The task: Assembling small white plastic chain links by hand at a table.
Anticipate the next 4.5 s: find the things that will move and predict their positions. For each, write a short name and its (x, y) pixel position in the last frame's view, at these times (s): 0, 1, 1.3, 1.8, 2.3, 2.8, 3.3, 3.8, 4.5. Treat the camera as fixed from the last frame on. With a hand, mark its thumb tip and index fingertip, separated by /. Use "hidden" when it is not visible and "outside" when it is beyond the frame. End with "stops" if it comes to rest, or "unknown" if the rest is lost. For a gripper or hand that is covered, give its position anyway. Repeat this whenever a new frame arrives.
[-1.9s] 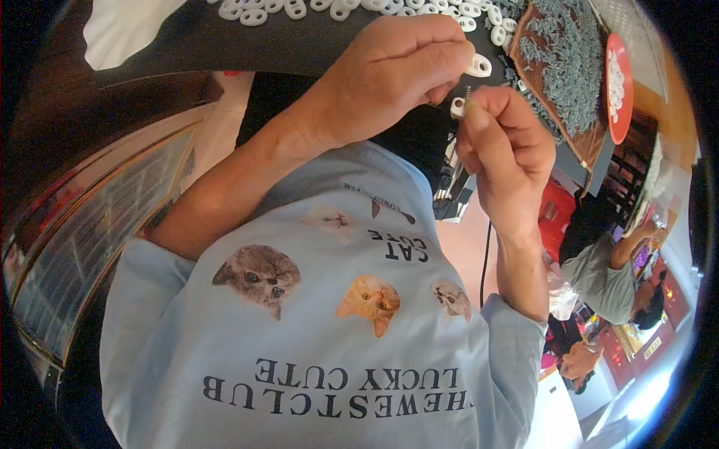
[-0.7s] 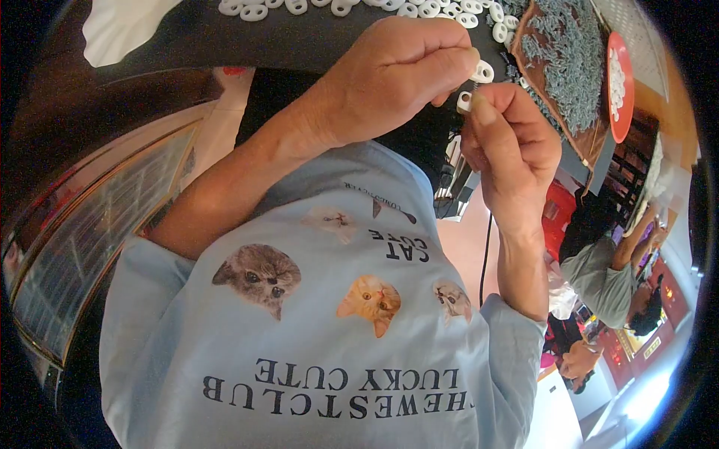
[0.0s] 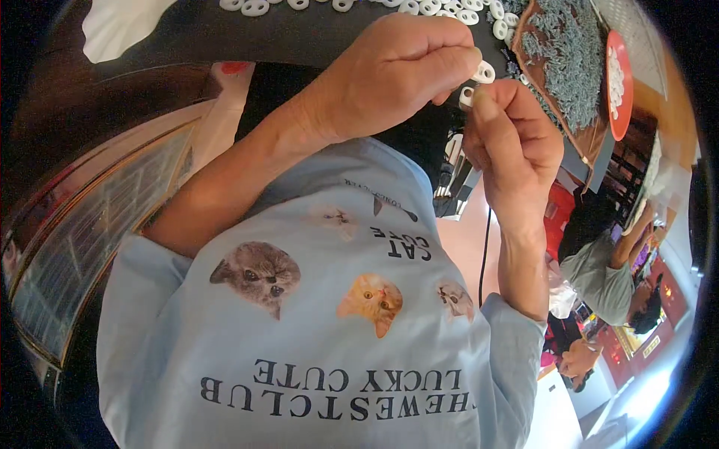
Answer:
white oval cord-lock shell: (483, 72) (481, 72) (480, 75) (480, 81) (477, 91) (484, 90) (479, 90) (490, 85) (484, 54)
left hand: (476, 59)/(459, 85) (474, 62)/(454, 88) (471, 62)/(452, 88) (474, 73)/(457, 93) (474, 77)/(442, 101) (475, 80)/(446, 96) (471, 90)/(447, 93) (483, 71)/(459, 93) (495, 75)/(464, 79)
right hand: (480, 104)/(471, 109) (495, 95)/(473, 100) (460, 116)/(495, 87) (451, 100)/(479, 69) (452, 108)/(478, 85) (452, 109)/(477, 81) (450, 106)/(477, 78) (456, 106)/(475, 88) (478, 102)/(470, 96)

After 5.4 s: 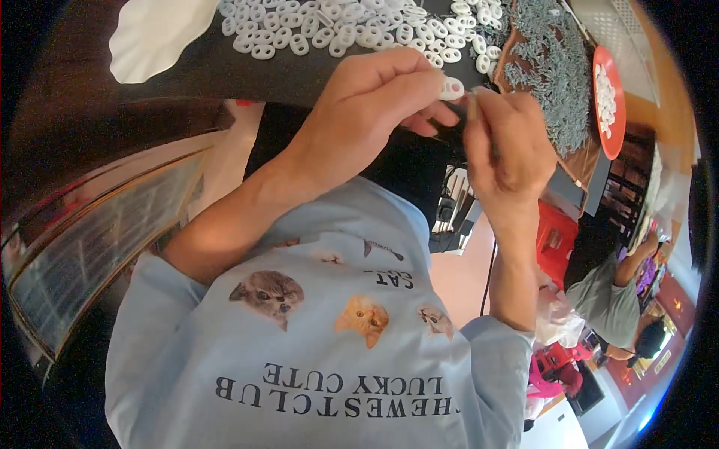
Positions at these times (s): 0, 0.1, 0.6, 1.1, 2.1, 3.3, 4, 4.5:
white oval cord-lock shell: (449, 88) (449, 86) (447, 90) (449, 83) (448, 72) (453, 87) (452, 72) (463, 66)
white plastic cord-lock plunger: (471, 101) (471, 101) (471, 102) (478, 120) (464, 114) (447, 112) (457, 124) (489, 121)
small metal coil spring: hidden hidden hidden hidden (463, 100) (451, 101) (456, 109) (492, 106)
left hand: (435, 75)/(451, 94) (429, 73)/(446, 95) (423, 68)/(419, 107) (440, 56)/(452, 93) (432, 69)/(443, 93) (442, 84)/(439, 104) (441, 74)/(436, 91) (453, 50)/(431, 52)
right hand: (476, 109)/(479, 98) (470, 109)/(471, 93) (471, 106)/(473, 96) (488, 112)/(482, 113) (476, 112)/(464, 110) (460, 112)/(450, 110) (467, 121)/(456, 120) (503, 123)/(491, 119)

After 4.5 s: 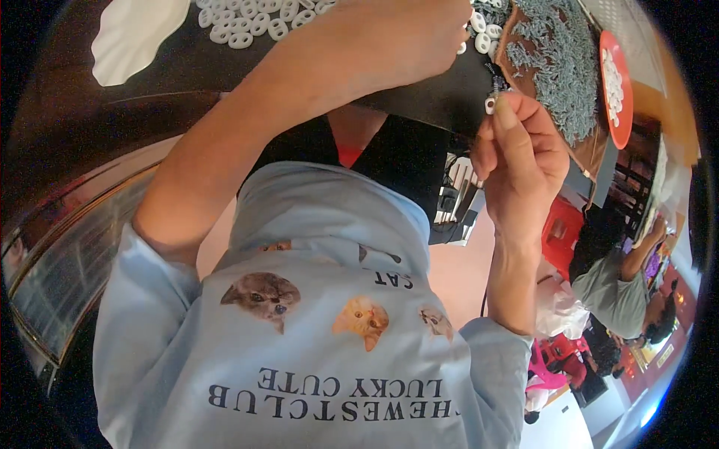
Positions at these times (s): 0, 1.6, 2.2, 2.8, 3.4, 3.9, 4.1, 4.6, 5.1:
white plastic cord-lock plunger: (492, 106) (440, 109) (442, 113) (444, 108) (442, 106) (447, 113) (444, 97) (434, 56) (435, 52)
small metal coil spring: (495, 90) (451, 106) (454, 110) (452, 105) (452, 103) (450, 81) (449, 73) (446, 51) (447, 45)
white oval cord-lock shell: hidden (454, 54) (454, 54) (454, 54) (454, 54) (454, 54) (454, 54) (454, 52) (479, 42)
left hand: (450, 29)/(426, 32) (438, 112)/(440, 111) (436, 115)/(438, 118) (438, 109)/(439, 114) (435, 102)/(434, 110) (439, 112)/(435, 119) (456, 99)/(452, 104) (422, 50)/(427, 58) (422, 50)/(428, 53)
right hand: (507, 109)/(494, 104) (463, 111)/(452, 101) (470, 112)/(454, 102) (456, 105)/(455, 114) (469, 105)/(464, 108) (458, 106)/(459, 112) (478, 100)/(478, 106) (468, 59)/(464, 42) (477, 51)/(488, 51)

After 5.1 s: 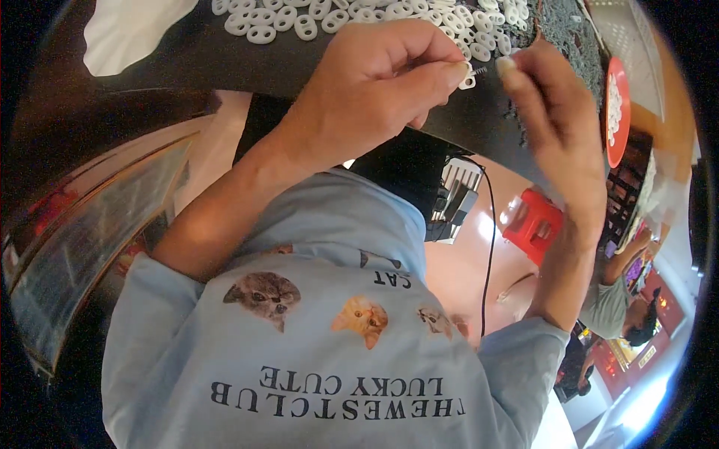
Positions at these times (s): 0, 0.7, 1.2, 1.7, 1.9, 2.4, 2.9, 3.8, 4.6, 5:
white plastic cord-lock plunger: (466, 76) (465, 93) (467, 90) (469, 88) (467, 98) (468, 111) (471, 109) (465, 118) (462, 112) (459, 111)
small metal coil spring: (480, 71) (478, 91) hidden hidden hidden hidden hidden hidden hidden hidden
white oval cord-lock shell: (504, 66) (491, 85) (482, 85) (481, 81) (480, 90) (480, 104) (480, 102) (475, 111) (466, 107) (464, 108)
left hand: (455, 73)/(458, 75) (452, 87)/(456, 95) (456, 86)/(461, 93) (452, 73)/(457, 89) (460, 73)/(459, 91) (471, 91)/(460, 104) (471, 93)/(460, 104) (471, 99)/(459, 111) (458, 94)/(448, 114) (452, 95)/(436, 113)
right hand: (502, 76)/(511, 75) (503, 83)/(500, 96) (489, 88)/(480, 86) (457, 106)/(485, 76) (460, 114)/(484, 83) (460, 127)/(483, 94) (462, 123)/(481, 92) (455, 132)/(477, 99) (450, 120)/(468, 95) (433, 123)/(469, 106)

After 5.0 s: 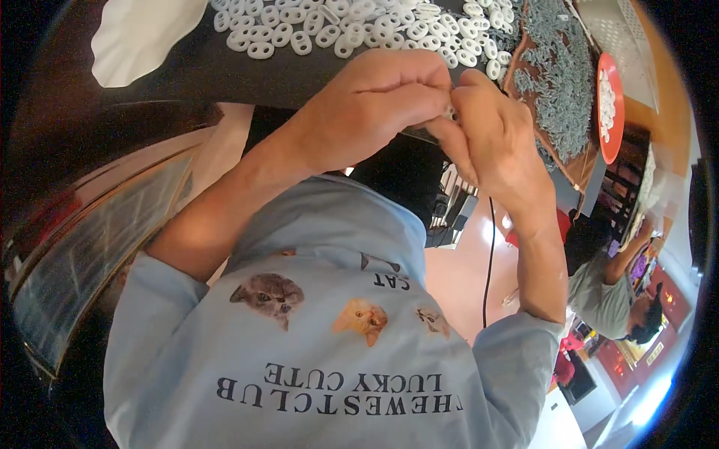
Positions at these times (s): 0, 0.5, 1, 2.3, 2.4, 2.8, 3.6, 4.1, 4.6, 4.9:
white oval cord-lock shell: (453, 111) (463, 106) (615, 116) hidden hidden hidden hidden hidden hidden hidden
white plastic cord-lock plunger: hidden hidden hidden outside (458, 18) (434, 49) (425, 45) (416, 44) (431, 45) (424, 30)
small metal coil spring: hidden hidden hidden hidden hidden hidden hidden (432, 45) (441, 44) (447, 43)
left hand: (440, 100)/(426, 117) (450, 98)/(437, 112) (434, 102)/(427, 113) (442, 97)/(433, 108) (440, 82)/(439, 95) (433, 65)/(438, 74) (421, 61)/(417, 75) (404, 33)/(437, 50) (412, 28)/(439, 63) (403, 19)/(435, 49)
right hand: (425, 127)/(458, 109) (449, 126)/(470, 97) (620, 120)/(615, 120) outside (470, 38)/(471, 23) (454, 93)/(453, 52) outside (451, 57)/(457, 56) (466, 69)/(455, 40) (468, 60)/(464, 39)

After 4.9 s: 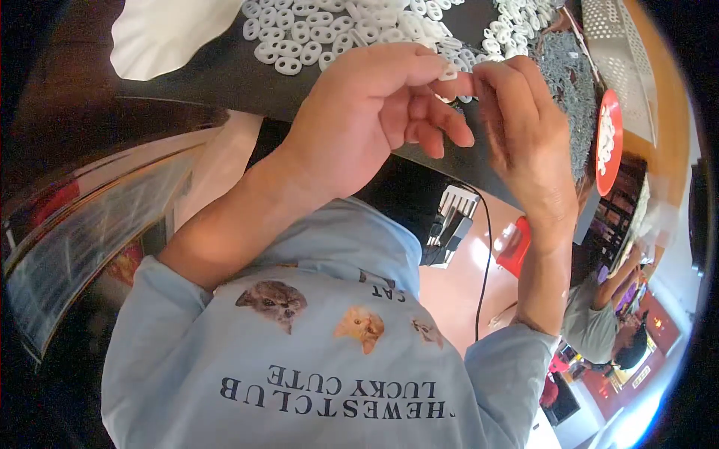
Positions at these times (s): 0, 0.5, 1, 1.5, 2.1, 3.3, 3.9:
white plastic cord-lock plunger: (448, 73) (448, 69) (471, 100) (467, 100) (465, 95) (454, 110) (461, 114)
small metal coil spring: (465, 82) (473, 81) (486, 92) (477, 91) (474, 88) (461, 105) (475, 115)
left hand: (430, 59)/(455, 92) (429, 58)/(454, 85) (463, 99)/(467, 115) (461, 98)/(462, 116) (459, 92)/(459, 114) (447, 107)/(440, 130) (455, 111)/(451, 132)
right hand: (482, 100)/(481, 80) (482, 97)/(489, 90) (502, 87)/(492, 85) (488, 91)/(483, 91) (478, 87)/(475, 89) (471, 107)/(476, 119) (458, 10)/outside

